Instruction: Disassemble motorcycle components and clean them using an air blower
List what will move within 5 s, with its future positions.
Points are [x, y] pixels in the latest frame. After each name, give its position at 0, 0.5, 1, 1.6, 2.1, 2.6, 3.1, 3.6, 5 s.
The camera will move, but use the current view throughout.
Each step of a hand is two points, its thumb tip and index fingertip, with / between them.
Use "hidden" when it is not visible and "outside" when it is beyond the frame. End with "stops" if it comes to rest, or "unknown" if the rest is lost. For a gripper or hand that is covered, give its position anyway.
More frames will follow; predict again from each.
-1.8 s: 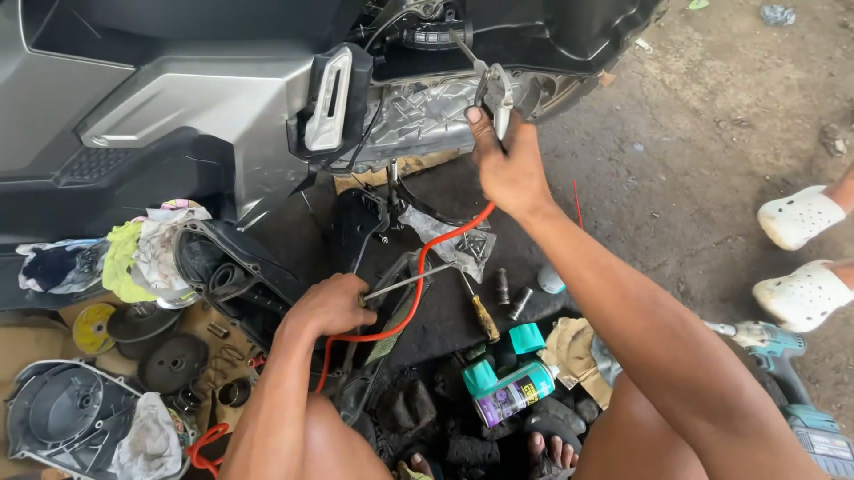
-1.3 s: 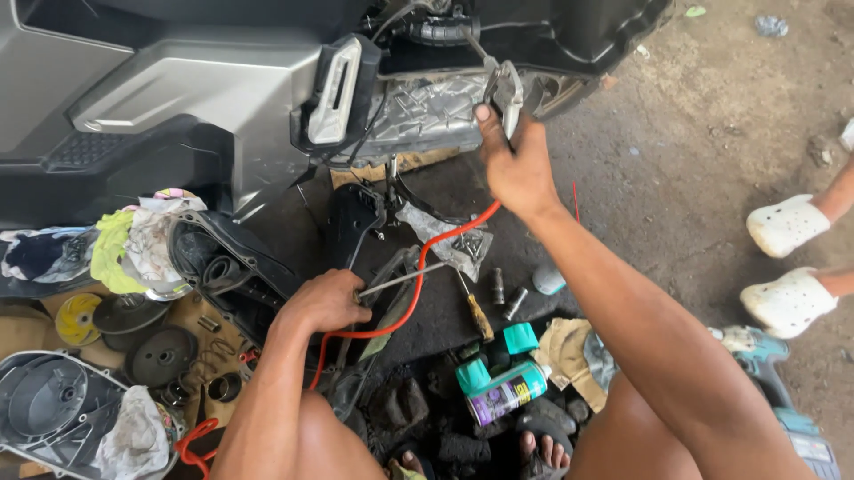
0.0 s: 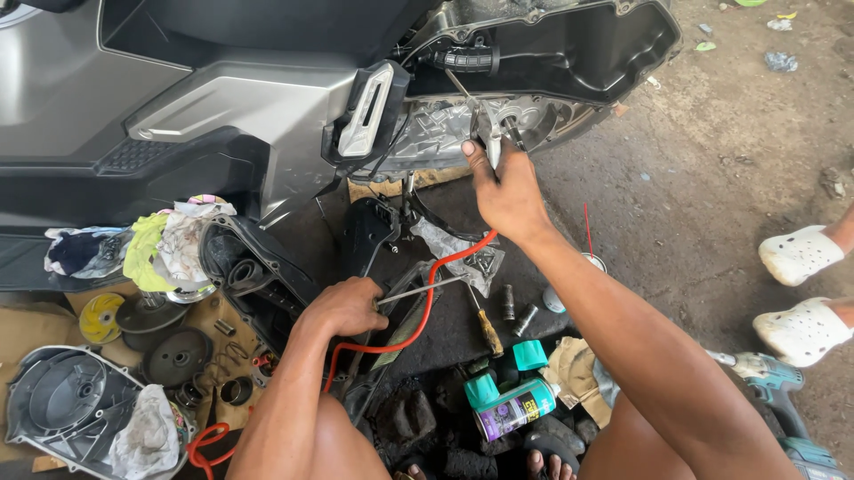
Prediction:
metal air blow gun with red hose: [487, 129] [509, 119] [503, 118] [498, 124] [575, 104] [649, 96] [641, 122] [637, 125] [616, 124]
left hand: [390, 325]/[379, 312] [390, 327]/[374, 323] [392, 327]/[375, 322] [395, 333]/[383, 315] [395, 328]/[379, 323] [408, 316]/[390, 313] [408, 314]/[389, 314] [408, 315]/[386, 315] [401, 318]/[379, 317]
right hand: [468, 136]/[474, 156] [492, 133]/[491, 164] [485, 131]/[487, 159] [480, 135]/[488, 168] [557, 113]/[546, 138] [626, 98]/[606, 119] [621, 126]/[604, 140] [616, 133]/[601, 143] [595, 127]/[579, 142]

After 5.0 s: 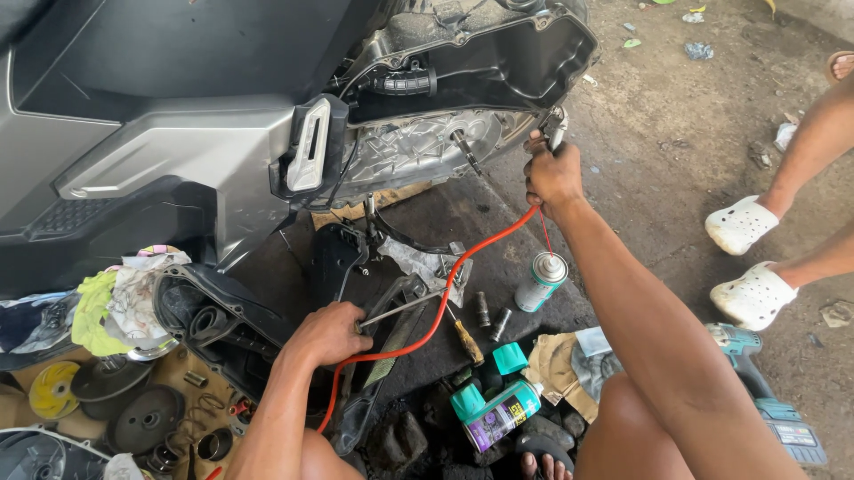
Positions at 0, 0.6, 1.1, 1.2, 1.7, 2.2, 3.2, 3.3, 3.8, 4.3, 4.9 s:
metal air blow gun with red hose: [555, 128] [513, 137] [430, 159] [429, 163] [423, 150] [454, 131] [457, 129] [458, 127] stops
right hand: [536, 133]/[524, 148] [493, 144]/[488, 170] [415, 171]/[423, 188] [417, 167]/[415, 169] [410, 158]/[417, 178] [439, 144]/[431, 165] [441, 143]/[433, 163] [443, 141]/[434, 161] [439, 136]/[432, 154] [442, 133]/[439, 161] [442, 135]/[438, 160]

